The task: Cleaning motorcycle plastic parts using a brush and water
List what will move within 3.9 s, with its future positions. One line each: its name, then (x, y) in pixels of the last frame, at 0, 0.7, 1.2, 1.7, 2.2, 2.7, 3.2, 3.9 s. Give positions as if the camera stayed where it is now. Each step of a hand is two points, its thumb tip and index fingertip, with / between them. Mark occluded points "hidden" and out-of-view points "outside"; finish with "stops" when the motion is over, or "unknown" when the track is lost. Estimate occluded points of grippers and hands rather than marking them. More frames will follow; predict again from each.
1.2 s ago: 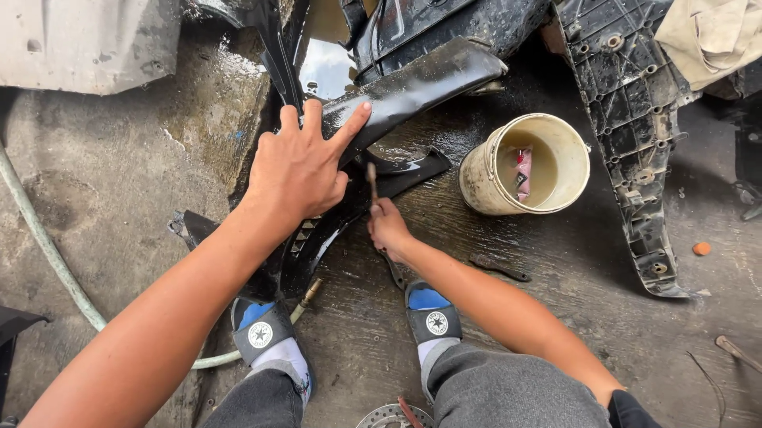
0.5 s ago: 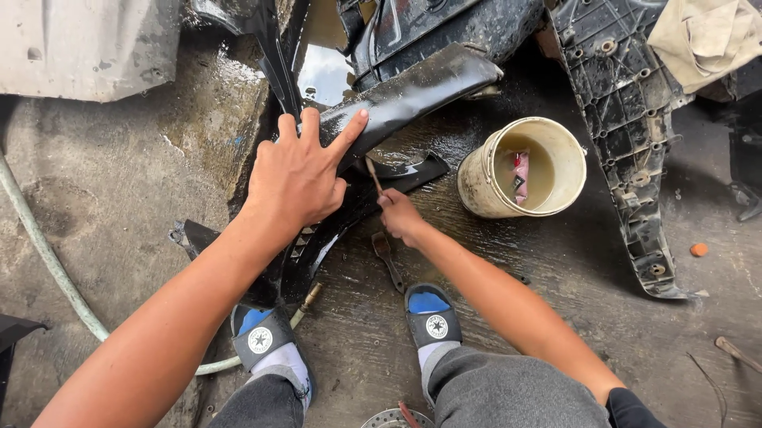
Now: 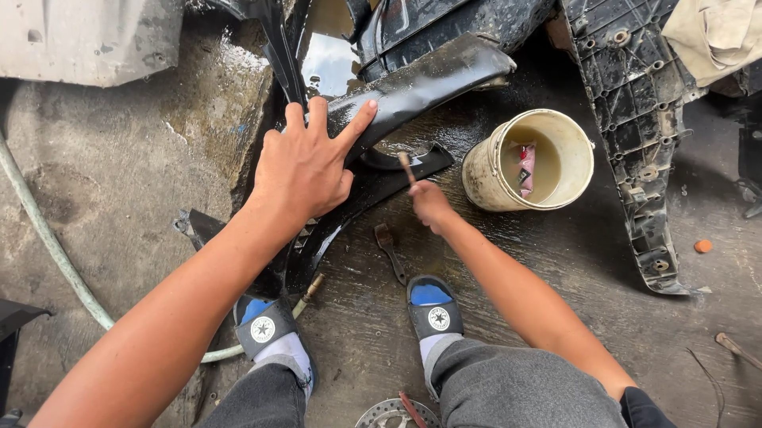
small toothbrush: (410, 174) (412, 180) (434, 185) (436, 189) (391, 212) (393, 208) (373, 230) (408, 196)
right hand: (412, 190)/(407, 197) (420, 195)/(414, 199) (441, 204)/(432, 208) (448, 204)/(440, 207) (406, 226)/(401, 230) (404, 227)/(398, 234) (395, 236)/(391, 244) (421, 213)/(416, 216)

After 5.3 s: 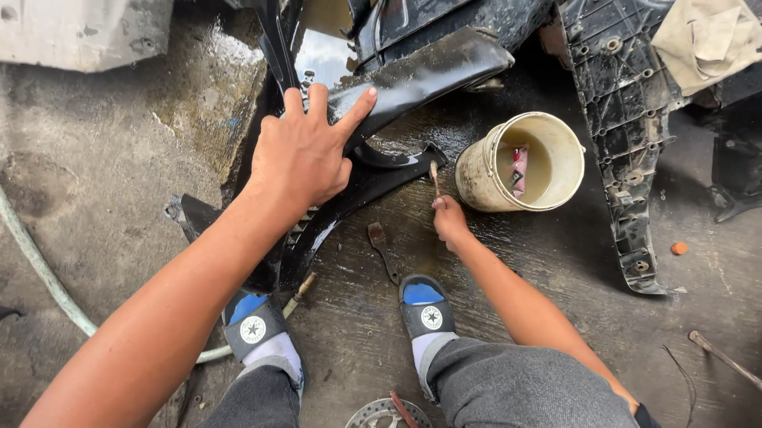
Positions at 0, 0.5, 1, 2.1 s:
small toothbrush: (436, 183) (444, 172) (390, 194) (398, 178)
right hand: (443, 204)/(435, 205) (444, 198)/(435, 200) (404, 209)/(396, 216) (418, 186)/(418, 194)

